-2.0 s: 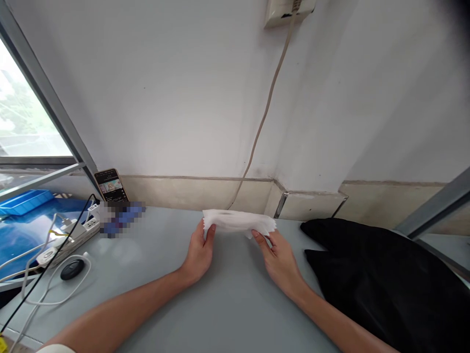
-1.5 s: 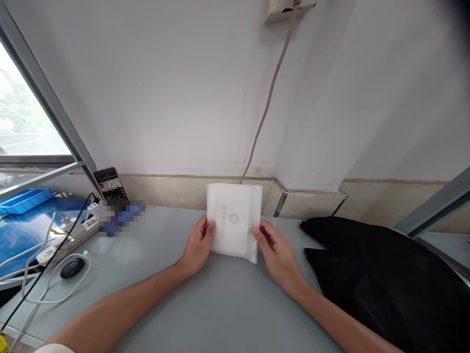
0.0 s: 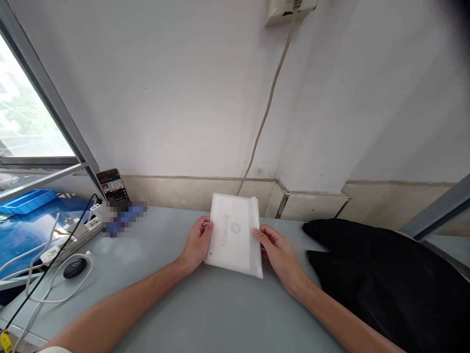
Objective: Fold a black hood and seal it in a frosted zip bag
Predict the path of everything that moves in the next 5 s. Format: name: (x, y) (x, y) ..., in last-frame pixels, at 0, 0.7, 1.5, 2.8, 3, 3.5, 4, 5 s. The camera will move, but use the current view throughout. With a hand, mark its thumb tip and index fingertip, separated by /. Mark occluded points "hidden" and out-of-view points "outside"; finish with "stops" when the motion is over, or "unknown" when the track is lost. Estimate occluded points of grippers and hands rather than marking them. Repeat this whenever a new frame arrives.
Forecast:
stack of frosted zip bags: (234, 234) (237, 233) (233, 248) (226, 229) (223, 230) (165, 225) (152, 227) (149, 228)
left hand: (216, 220)/(217, 225) (217, 221)/(217, 229) (219, 228)/(219, 222) (206, 235)/(208, 234) (208, 242)/(210, 233) (149, 229)/(149, 228) (130, 222)/(133, 214) (205, 250)/(211, 243)
right hand: (253, 227)/(256, 240) (256, 230)/(254, 238) (249, 230)/(252, 236) (243, 242)/(240, 243) (240, 244)/(237, 243) (239, 245)/(233, 244) (238, 244)/(234, 244) (364, 229)/(361, 224)

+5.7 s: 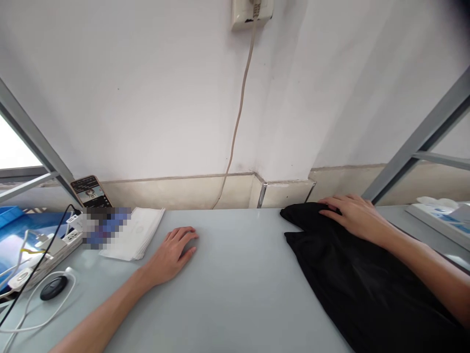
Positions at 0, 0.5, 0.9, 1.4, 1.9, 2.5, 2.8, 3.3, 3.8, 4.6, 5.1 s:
black hood: (363, 279) (327, 304) (233, 275) (226, 270) (224, 270) (225, 261) (231, 260) (200, 265) (211, 239) (213, 262) (216, 262)
left hand: (194, 246)/(200, 239) (195, 246)/(200, 238) (195, 243)/(198, 227) (214, 235)/(209, 211) (221, 218)/(208, 219) (209, 212)/(210, 210) (213, 218)/(217, 220) (203, 211)/(209, 212) (203, 195)/(210, 203) (209, 258)/(212, 253) (197, 289)/(205, 265)
right hand: (320, 210)/(319, 207) (293, 279)/(300, 283) (230, 212)/(227, 205) (234, 227)/(220, 213) (234, 223)/(225, 216) (236, 210)/(237, 203) (238, 209)/(235, 208) (229, 234)/(219, 227) (241, 206)/(230, 193) (234, 240)/(239, 228) (257, 261)/(252, 268)

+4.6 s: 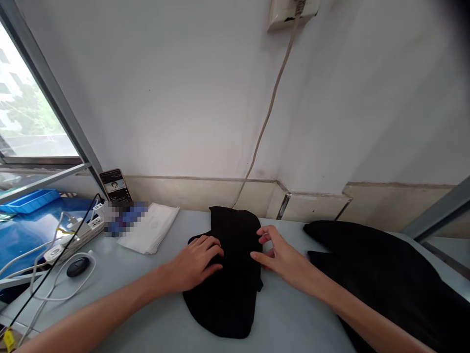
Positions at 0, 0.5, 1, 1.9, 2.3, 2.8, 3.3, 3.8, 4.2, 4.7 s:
black hood: (229, 270) (233, 270) (241, 291) (235, 262) (234, 259) (245, 296) (240, 288) (238, 271) (236, 253) (238, 266)
left hand: (222, 264)/(225, 259) (208, 294)/(218, 271) (195, 325)/(214, 301) (216, 261)/(213, 254) (183, 273)/(203, 263) (213, 284)/(215, 280) (224, 221)/(218, 213) (219, 210)/(217, 206) (222, 198)/(219, 198) (216, 300)/(216, 292)
right hand: (251, 249)/(256, 238) (276, 277)/(269, 284) (302, 287)/(293, 279) (255, 248)/(257, 245) (282, 287)/(281, 294) (290, 283)/(294, 288) (252, 223)/(253, 220) (250, 214)/(250, 209) (252, 206)/(251, 204) (280, 293)/(270, 293)

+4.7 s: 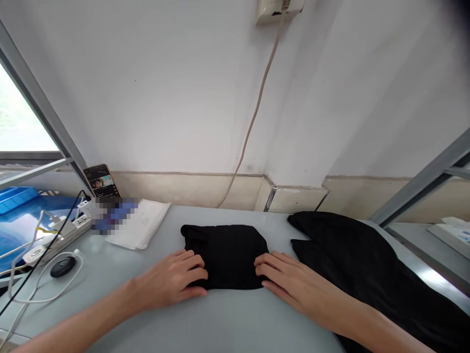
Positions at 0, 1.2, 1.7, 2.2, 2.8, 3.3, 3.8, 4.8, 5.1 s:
black hood: (226, 256) (233, 261) (232, 260) (230, 259) (238, 264) (237, 263) (234, 266) stops
left hand: (206, 289)/(206, 281) (204, 281)/(220, 254) (208, 287)/(226, 257) (207, 288)/(227, 259) (212, 239)/(208, 233) (208, 248)/(215, 233) (206, 245)/(211, 236) (216, 265)/(222, 241) (220, 268)/(226, 253)
right hand: (265, 278)/(256, 279) (268, 266)/(241, 250) (264, 272)/(239, 250) (260, 274)/(237, 254) (256, 241)/(249, 237) (254, 258)/(245, 242) (248, 274)/(237, 247) (245, 275)/(234, 244) (246, 269)/(236, 245)

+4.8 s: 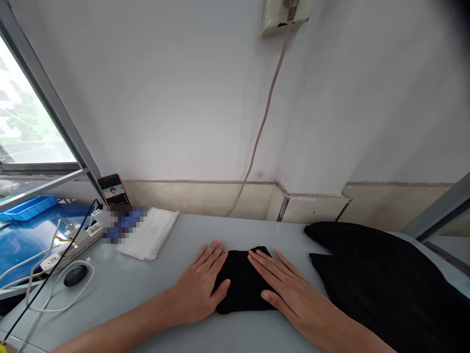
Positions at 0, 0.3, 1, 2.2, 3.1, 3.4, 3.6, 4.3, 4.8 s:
black hood: (245, 280) (246, 281) (243, 275) (238, 257) (250, 254) (248, 254) (248, 254) (249, 255) (274, 285)
single frosted zip bag: hidden hidden hidden hidden hidden (159, 229) (158, 229) (188, 235) (196, 238)
left hand: (228, 281)/(233, 254) (231, 284)/(238, 268) (229, 283)/(228, 245) (223, 271)/(232, 247) (163, 230)/(157, 236) (160, 233)/(158, 238) (159, 234)/(157, 239) (196, 246)/(200, 252) (206, 249)/(207, 257)
right hand: (260, 293)/(246, 258) (260, 286)/(248, 258) (258, 300)/(244, 259) (260, 291)/(247, 255) (269, 267)/(267, 249) (269, 267)/(266, 249) (268, 267)/(266, 249) (262, 287)/(250, 254) (271, 268)/(270, 266)

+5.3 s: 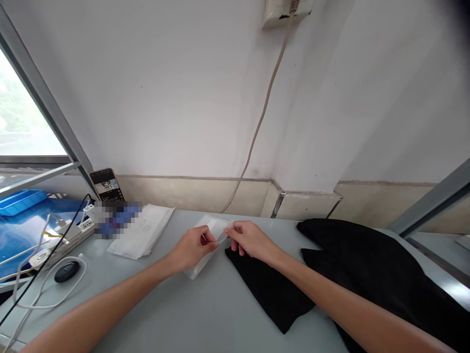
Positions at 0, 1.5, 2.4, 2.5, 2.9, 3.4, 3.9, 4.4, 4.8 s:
black hood: (270, 286) (270, 286) (275, 278) (268, 272) (259, 275) (255, 274) (256, 275) (245, 265) (245, 269)
single frosted zip bag: (206, 241) (217, 234) (216, 239) (216, 239) (214, 236) (211, 234) (216, 230) (218, 230) (217, 242)
left hand: (218, 243)/(209, 246) (218, 239)/(209, 238) (218, 244)/(218, 234) (218, 244)/(221, 232) (219, 249)/(234, 231) (221, 248)/(235, 222) (225, 252)/(243, 221) (208, 214)/(198, 199) (219, 241)/(218, 226)
right hand: (225, 228)/(230, 239) (237, 221)/(246, 223) (257, 242)/(248, 235) (257, 241)/(245, 232) (244, 240)/(240, 231) (242, 232)/(246, 240) (239, 226)/(239, 234) (234, 238)/(232, 216) (232, 238)/(226, 228)

